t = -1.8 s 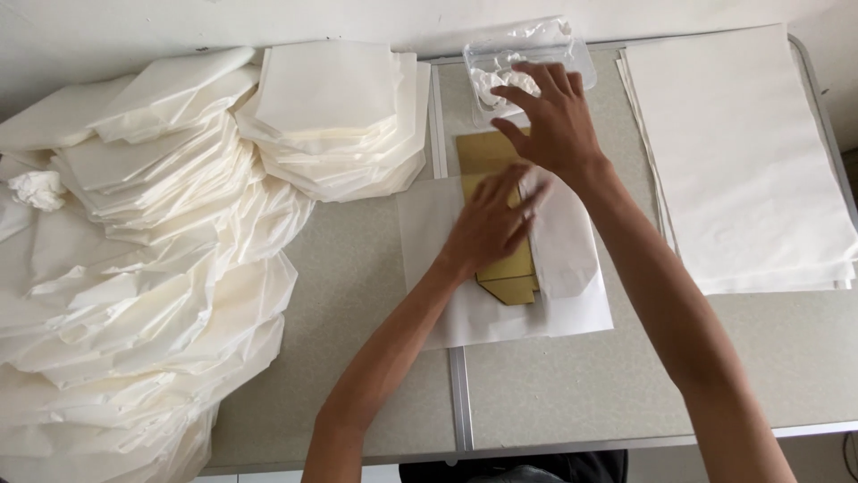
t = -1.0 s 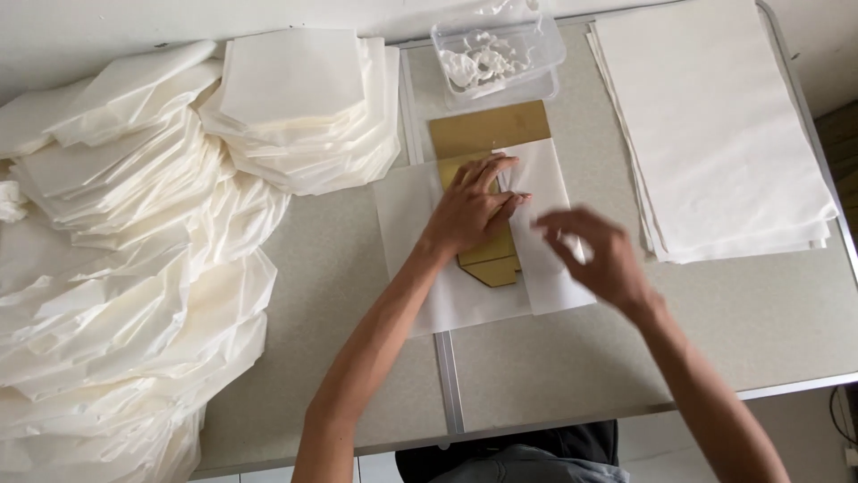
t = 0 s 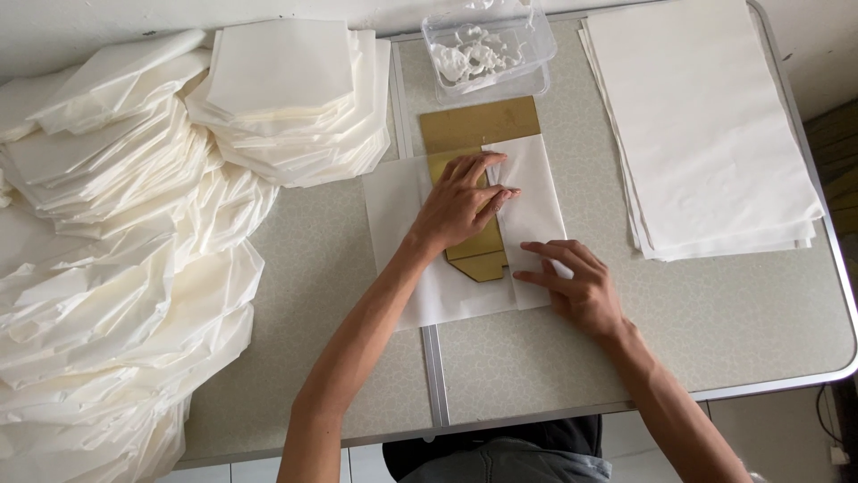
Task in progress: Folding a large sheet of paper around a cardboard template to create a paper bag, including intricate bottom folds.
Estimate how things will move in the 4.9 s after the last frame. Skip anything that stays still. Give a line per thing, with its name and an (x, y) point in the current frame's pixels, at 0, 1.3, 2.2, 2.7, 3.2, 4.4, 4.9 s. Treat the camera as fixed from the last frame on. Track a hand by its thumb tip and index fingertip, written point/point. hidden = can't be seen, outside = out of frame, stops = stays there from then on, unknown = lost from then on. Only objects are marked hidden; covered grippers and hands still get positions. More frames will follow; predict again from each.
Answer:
left hand: (507, 196)/(506, 198) (488, 185)/(489, 174) (409, 217)/(379, 178) (381, 212)/(384, 172) (402, 245)/(398, 181) (453, 235)/(437, 192) (469, 244)/(438, 196)
right hand: (546, 263)/(517, 278) (503, 236)/(493, 192) (501, 235)/(503, 179) (501, 235)/(505, 177) (504, 236)/(506, 176) (506, 236)/(508, 176) (516, 235)/(517, 173)

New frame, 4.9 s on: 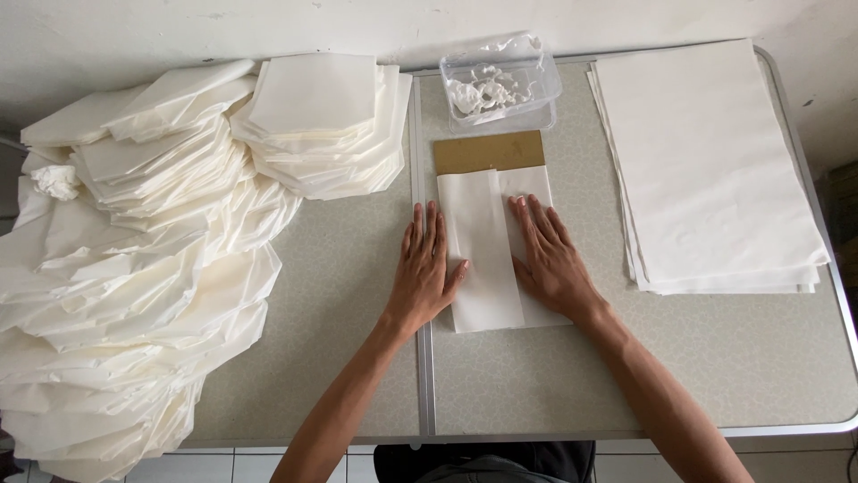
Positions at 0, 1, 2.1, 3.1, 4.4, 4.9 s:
left hand: (467, 263)/(442, 216) (507, 325)/(520, 270) (456, 278)/(459, 295) (455, 223)/(455, 197) stops
right hand: (513, 257)/(515, 200) (513, 245)/(516, 198) (513, 248)/(517, 198) (485, 197)/(534, 116) (486, 329)/(508, 223) (440, 300)/(466, 220)

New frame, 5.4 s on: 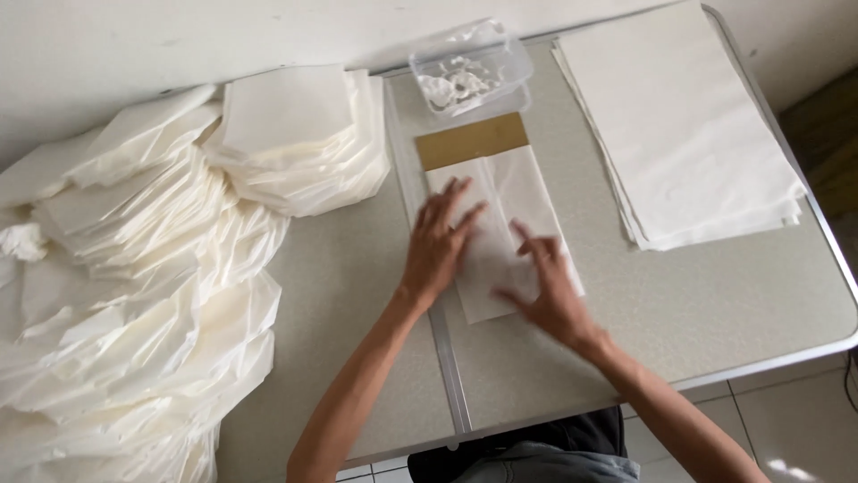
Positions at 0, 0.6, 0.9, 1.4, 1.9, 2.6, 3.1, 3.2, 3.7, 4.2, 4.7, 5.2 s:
white paper sheet (bag): (503, 231) (507, 233) (504, 228) (496, 231) (484, 240) (496, 216) (494, 225) (489, 225) (493, 241) (500, 236) (495, 231) (494, 231)
brown cardboard template: (472, 141) (472, 141) (471, 138) (460, 147) (449, 150) (479, 113) (475, 123) (472, 124) (472, 139) (459, 147) (463, 142) (463, 138)
left hand: (477, 237)/(490, 206) (512, 262)/(515, 248) (436, 203)/(445, 209) (451, 212)/(427, 181) (455, 219)/(434, 176) (448, 215)/(443, 207) (438, 215)/(437, 205) (436, 215)/(426, 195) (438, 218)/(439, 181) (479, 237)/(492, 218) (471, 237)/(488, 214) (454, 231)/(484, 208)
right hand: (493, 296)/(515, 226) (552, 211)/(561, 157) (530, 181)/(536, 140) (536, 184)/(540, 140) (525, 193)/(530, 152) (546, 186)/(565, 138) (538, 189)/(553, 141) (535, 192)/(551, 143) (527, 195)/(540, 145) (514, 205)/(528, 149) (459, 283)/(457, 221) (497, 259)/(493, 193)

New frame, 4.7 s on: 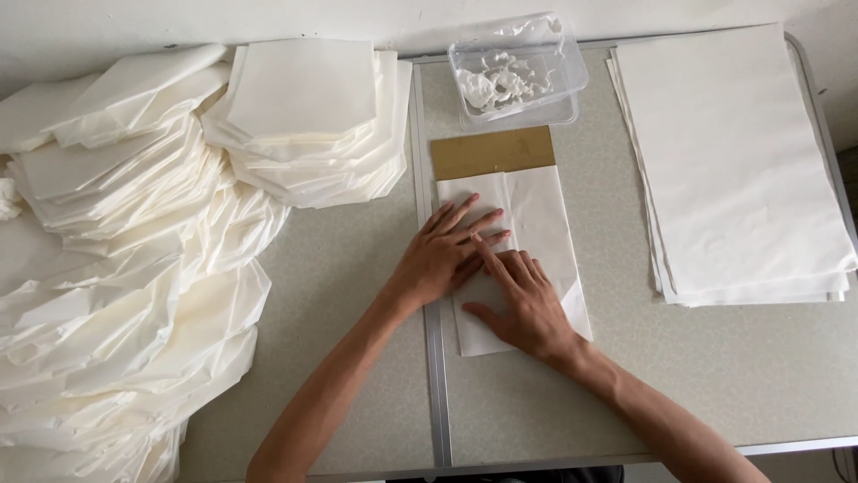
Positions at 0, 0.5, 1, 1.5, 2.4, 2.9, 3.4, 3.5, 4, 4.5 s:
left hand: (484, 258)/(507, 236) (467, 249)/(504, 230) (513, 290)/(510, 253) (502, 286)/(494, 290) (485, 351)/(470, 295) (496, 345)/(468, 291) (489, 326)/(469, 284) (479, 318)/(469, 279) (512, 273)/(517, 264) (509, 266)/(502, 265)
right hand: (463, 308)/(473, 242) (508, 288)/(518, 217) (538, 262)/(572, 195) (527, 268)/(565, 223) (543, 279)/(524, 223) (539, 339)/(477, 272) (547, 296)/(517, 222) (540, 292)/(525, 214) (525, 316)/(515, 219) (545, 295)/(529, 237)

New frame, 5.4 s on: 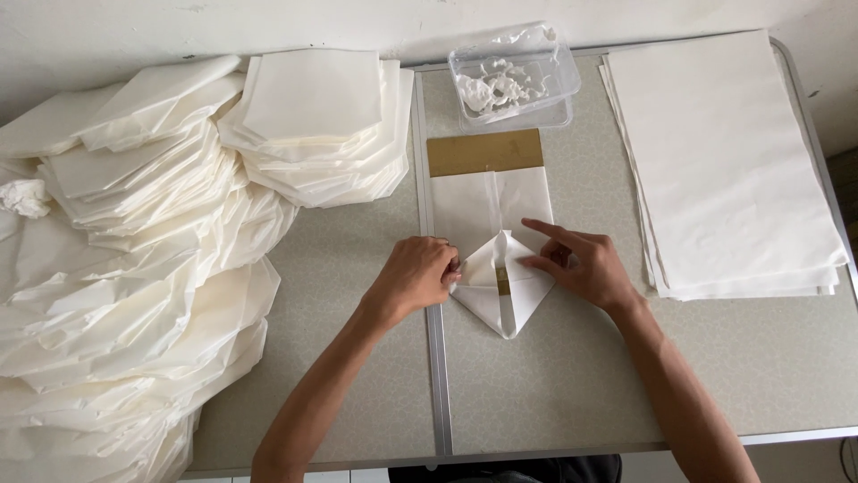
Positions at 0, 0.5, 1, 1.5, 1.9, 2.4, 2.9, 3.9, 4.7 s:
left hand: (453, 276)/(444, 279) (447, 285)/(439, 285) (450, 288)/(439, 284) (485, 250)/(478, 227) (499, 236)/(477, 227) (492, 233)/(472, 223) (493, 233)/(471, 223) (494, 233)/(473, 223) (501, 242)/(487, 228)
right hand: (531, 265)/(528, 219) (557, 287)/(536, 232) (552, 282)/(533, 227) (516, 248)/(528, 198) (503, 227)/(530, 171) (441, 287)/(477, 191) (445, 289)/(485, 188) (488, 287)/(493, 191) (477, 286)/(506, 186)

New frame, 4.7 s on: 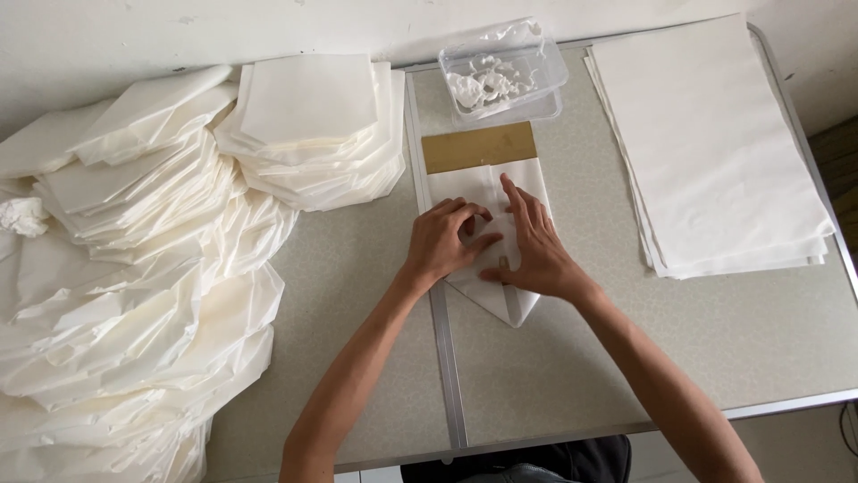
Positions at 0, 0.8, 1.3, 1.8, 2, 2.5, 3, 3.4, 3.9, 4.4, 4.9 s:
right hand: (479, 277)/(501, 177) (510, 242)/(507, 169) (559, 269)/(545, 210) (554, 263)/(544, 209) (532, 264)/(533, 204) (497, 219)/(522, 160) (506, 277)/(520, 191) (510, 324)/(520, 222) (508, 275)/(541, 188) (536, 270)/(540, 203) (512, 280)/(529, 203)

